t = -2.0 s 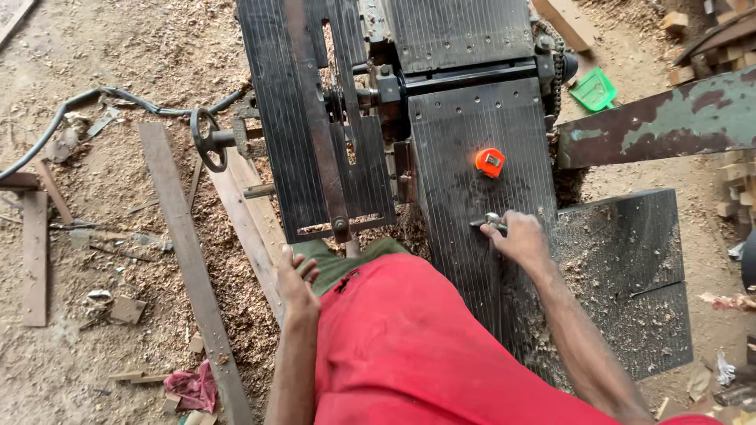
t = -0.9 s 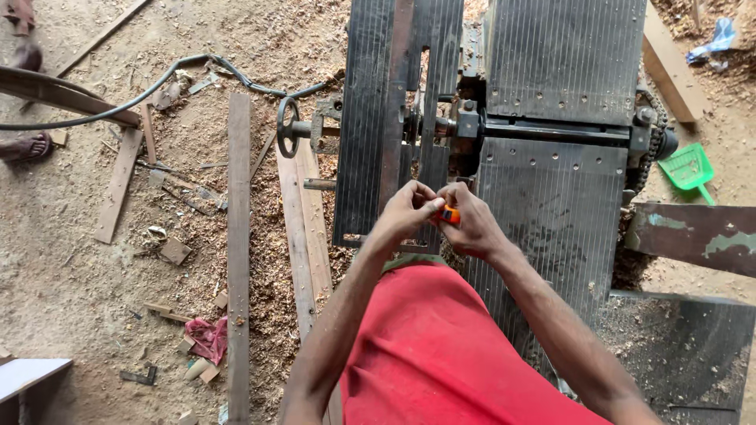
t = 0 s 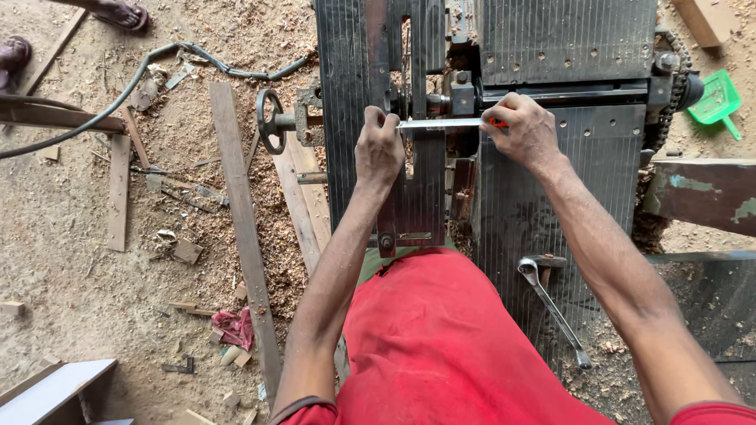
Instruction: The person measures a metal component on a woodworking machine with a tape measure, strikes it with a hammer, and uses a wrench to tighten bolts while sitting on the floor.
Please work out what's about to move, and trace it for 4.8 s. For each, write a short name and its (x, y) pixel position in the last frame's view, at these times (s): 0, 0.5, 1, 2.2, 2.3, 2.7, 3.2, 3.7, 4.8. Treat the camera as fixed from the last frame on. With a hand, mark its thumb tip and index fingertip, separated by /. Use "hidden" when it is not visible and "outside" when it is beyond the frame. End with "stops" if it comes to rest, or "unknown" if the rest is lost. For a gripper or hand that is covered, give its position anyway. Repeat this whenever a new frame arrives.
orange tape measure: (497, 123) (494, 121) (495, 123) (495, 121) (495, 121) (494, 122) (495, 120) (494, 122) (499, 138)
black metal handwheel: (270, 122) (270, 122) (270, 122) (270, 122) (270, 122) (270, 122) (270, 122) (270, 122) (270, 141)
left hand: (393, 125)/(392, 123) (395, 128)/(392, 126) (395, 129)/(393, 126) (395, 126)/(396, 122) (394, 126)/(396, 121) (391, 126)/(395, 122) (396, 127)/(393, 113) (397, 128)/(393, 115) (264, 111)/(259, 115)

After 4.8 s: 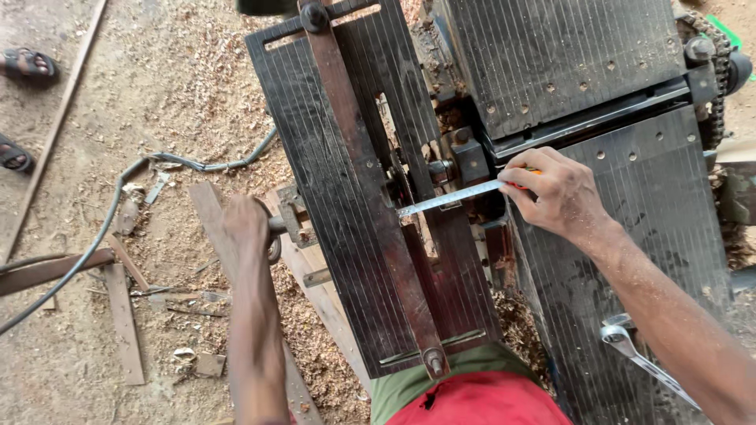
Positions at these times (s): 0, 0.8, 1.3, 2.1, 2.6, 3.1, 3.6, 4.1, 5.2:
orange tape measure: (520, 181) (523, 179) (525, 174) (520, 180) (523, 183) (526, 180) (529, 180) (524, 177) (545, 136)
left hand: (249, 201)/(245, 206) (250, 205)/(240, 213) (243, 236)/(230, 250) (242, 207)/(236, 224) (245, 206)/(241, 225) (245, 204)/(240, 227) (244, 216)/(241, 239) (242, 214)/(240, 236) (243, 208)/(241, 225)
right hand: (504, 186)/(506, 179) (507, 184)/(511, 178) (509, 179)/(511, 172) (503, 185)/(507, 179) (509, 188)/(513, 184) (510, 185)/(516, 180) (510, 182)/(515, 179) (509, 182)/(514, 177) (527, 140)/(530, 136)

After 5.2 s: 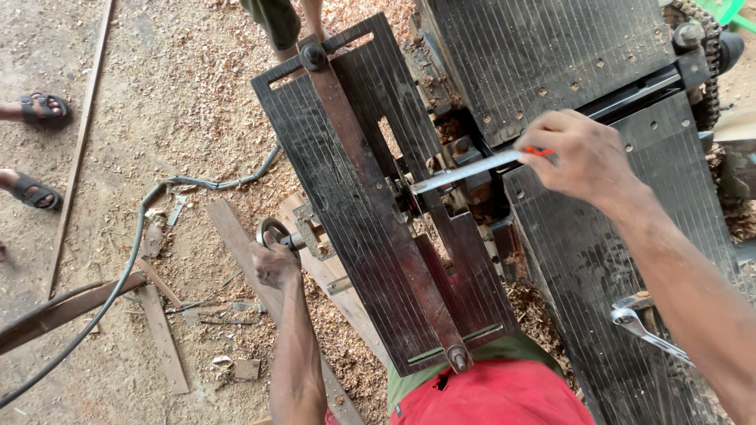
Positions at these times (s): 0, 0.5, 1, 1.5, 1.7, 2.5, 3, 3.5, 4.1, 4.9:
orange tape measure: (537, 152) (490, 131) (488, 130) (488, 132) (487, 131) (481, 131) stops
left hand: (265, 235)/(266, 251) (263, 236)/(265, 252) (264, 236)/(266, 251) (264, 236)/(266, 252) (264, 236)/(266, 251) (272, 235)/(270, 246) (272, 239)/(270, 251) (268, 234)/(260, 238) (271, 226)/(260, 227) (203, 167)/(199, 174)
right hand: (521, 157)/(524, 152) (479, 139)/(482, 135) (478, 133)/(479, 133) (478, 137)/(482, 136) (477, 137)/(481, 135) (476, 132)/(474, 133) (477, 135)/(474, 139) (472, 135)/(474, 138) (477, 132)/(476, 137) (471, 136)/(471, 134)

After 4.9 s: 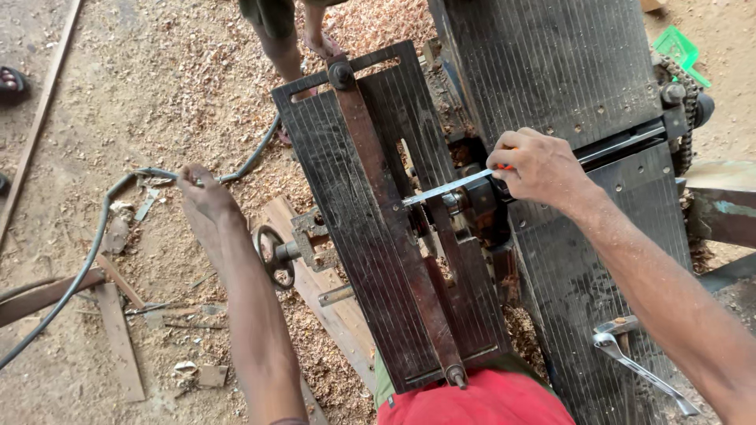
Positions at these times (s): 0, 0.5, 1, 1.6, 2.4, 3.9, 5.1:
orange tape measure: (504, 168) (507, 167) (505, 165) (507, 173) (504, 176) (510, 166) (533, 222)
left hand: (205, 160)/(196, 165) (263, 207)/(256, 211) (266, 233)/(252, 232) (269, 229)/(265, 242) (265, 229)/(257, 234) (267, 232)/(258, 239) (321, 336)/(295, 348)
right hand: (496, 171)/(496, 169) (499, 171)/(498, 171) (500, 170)/(495, 167) (503, 181)/(499, 177) (497, 183)/(494, 179) (508, 169)/(499, 167) (521, 228)/(524, 227)

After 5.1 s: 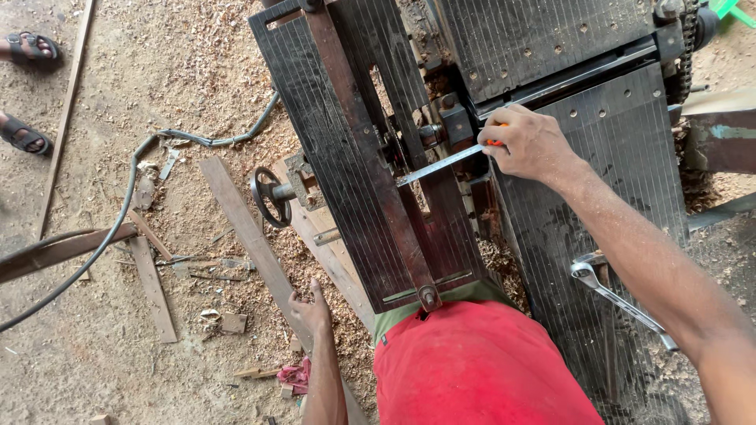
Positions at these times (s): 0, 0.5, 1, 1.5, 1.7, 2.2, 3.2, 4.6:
orange tape measure: (496, 138) (500, 141) (496, 143) (509, 189) (523, 233) (625, 298) (306, 113) (309, 125)
left hand: (315, 282)/(292, 296) (324, 289)/(304, 302) (323, 288)/(305, 300) (306, 282)/(283, 296) (325, 286)/(302, 293) (445, 298)/(422, 284) (344, 124)/(332, 115) (347, 123)/(335, 134)
right hand: (485, 145)/(488, 144) (489, 150)/(491, 148) (486, 151)/(488, 147) (503, 202)/(502, 177) (515, 244)/(508, 223) (617, 287)/(627, 277) (379, 143)/(380, 139) (412, 276)/(413, 281)

